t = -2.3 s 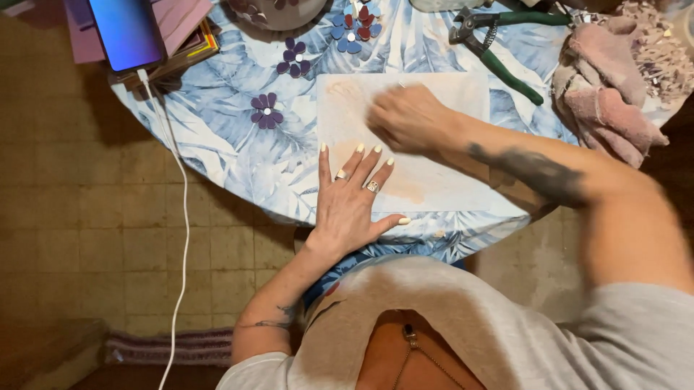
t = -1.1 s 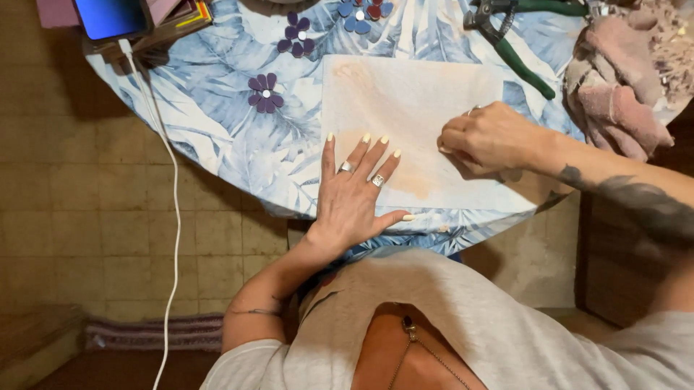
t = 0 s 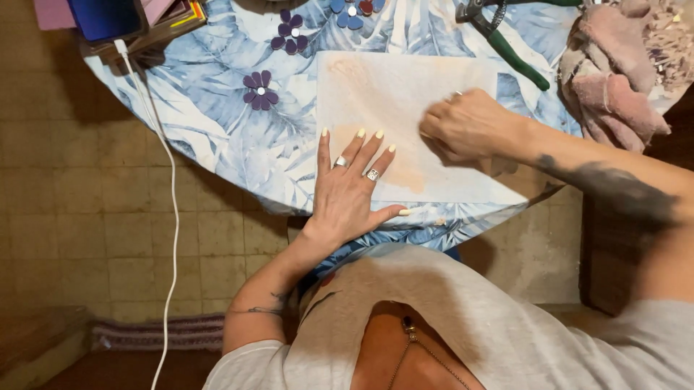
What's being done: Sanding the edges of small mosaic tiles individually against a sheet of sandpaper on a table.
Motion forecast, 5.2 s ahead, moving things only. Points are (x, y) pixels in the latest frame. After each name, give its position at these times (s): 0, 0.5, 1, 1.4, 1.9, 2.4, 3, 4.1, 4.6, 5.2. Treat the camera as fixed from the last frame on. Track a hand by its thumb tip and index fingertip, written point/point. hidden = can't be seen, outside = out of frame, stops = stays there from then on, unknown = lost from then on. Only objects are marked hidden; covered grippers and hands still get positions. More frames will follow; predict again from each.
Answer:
small purple petal-shaped mosaic tile: hidden hidden (420, 132) (423, 137) (426, 146) hidden hidden (418, 139) (419, 144) hidden
left hand: (406, 209)/(392, 148) (410, 208)/(391, 149) (420, 157)/(413, 118) (414, 153)/(420, 126) (423, 160)/(419, 133) (400, 189)/(388, 154) (404, 197)/(387, 155) (416, 153)/(422, 123) (409, 153)/(421, 128) (403, 188)/(395, 154)
right hand: (426, 131)/(441, 132) (434, 149)/(440, 142) (424, 117)/(427, 150) (432, 120)/(425, 152) (428, 138)/(427, 149) (366, 101)/(384, 103) (413, 138)/(425, 138) (426, 128)/(418, 154) (425, 134)/(421, 152) (399, 137)/(411, 141)

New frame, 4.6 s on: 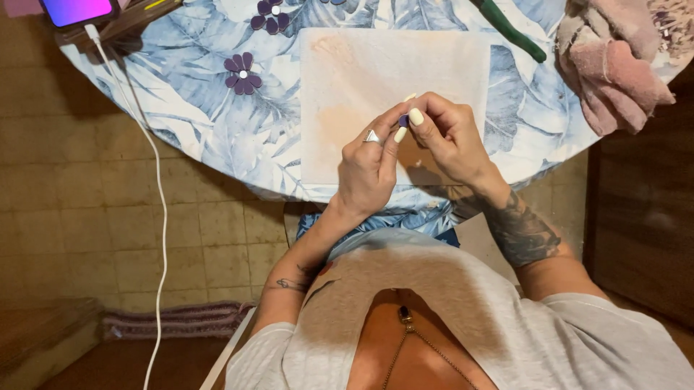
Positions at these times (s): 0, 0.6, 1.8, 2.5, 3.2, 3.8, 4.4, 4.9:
small purple petal-shaped mosaic tile: (403, 121) hidden hidden (402, 110) (401, 125) (400, 125) (413, 136) hidden
left hand: (393, 131)/(405, 104) (392, 169)/(383, 134) (399, 174)/(381, 134) (397, 121)/(404, 94) (400, 140)/(402, 107) (398, 136)/(403, 110) (387, 153)/(390, 126) (390, 177)/(379, 140)
right hand: (410, 109)/(407, 130) (387, 116)/(400, 119) (420, 105)/(427, 107) (412, 104)/(399, 125) (404, 114)/(395, 135) (405, 124)/(391, 137) (414, 134)/(426, 136) (337, 68)/(356, 74)

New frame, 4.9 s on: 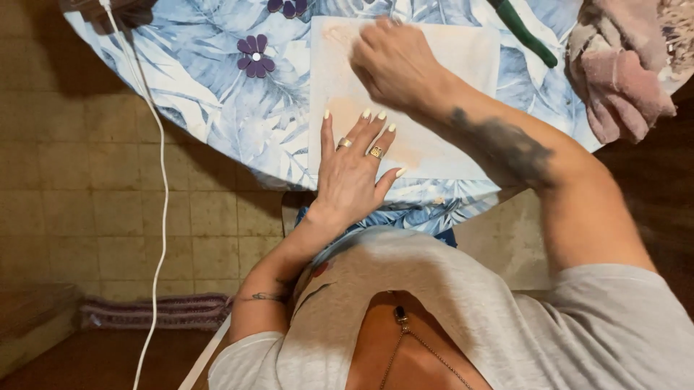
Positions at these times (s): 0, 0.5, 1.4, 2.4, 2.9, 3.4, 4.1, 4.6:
small purple petal-shaped mosaic tile: hidden hidden (413, 113) hidden hidden (424, 111) (421, 120) (419, 126)
left hand: (399, 169)/(391, 131) (412, 161)/(396, 122) (410, 128)/(414, 99) (400, 164)/(395, 131) (415, 150)/(401, 107) (412, 128)/(422, 95) (413, 136)/(420, 112) (416, 137)/(419, 112)
right hand: (353, 54)/(372, 62) (472, 113)/(470, 90) (417, 103)/(420, 130) (339, 24)/(355, 30) (463, 108)/(465, 101) (428, 104)/(428, 129) (413, 117)/(421, 140) (439, 96)/(433, 141)

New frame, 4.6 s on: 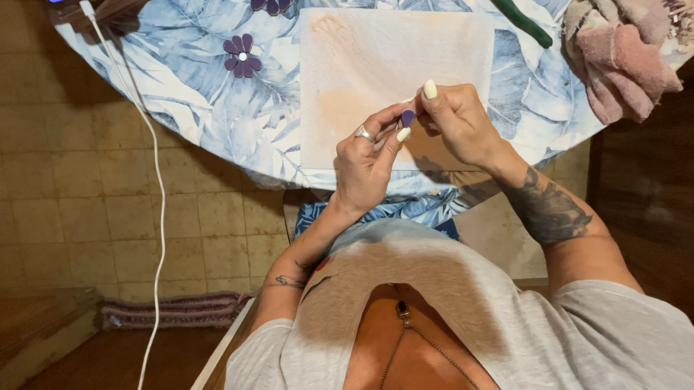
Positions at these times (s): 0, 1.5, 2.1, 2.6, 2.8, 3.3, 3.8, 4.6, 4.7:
small purple petal-shaped mosaic tile: (407, 118) hidden hidden hidden hidden hidden hidden (385, 81) (383, 82)
left hand: (403, 129)/(405, 104) (390, 132)/(402, 112) (397, 153)/(383, 122) (406, 158)/(385, 124) stops
right hand: (425, 86)/(422, 132) (401, 116)/(414, 134) (393, 82)/(409, 89) (416, 83)/(419, 81) (387, 86)/(402, 87) (442, 87)/(440, 84) (389, 79)/(403, 77) (384, 67)/(392, 85) (383, 69)/(391, 83)

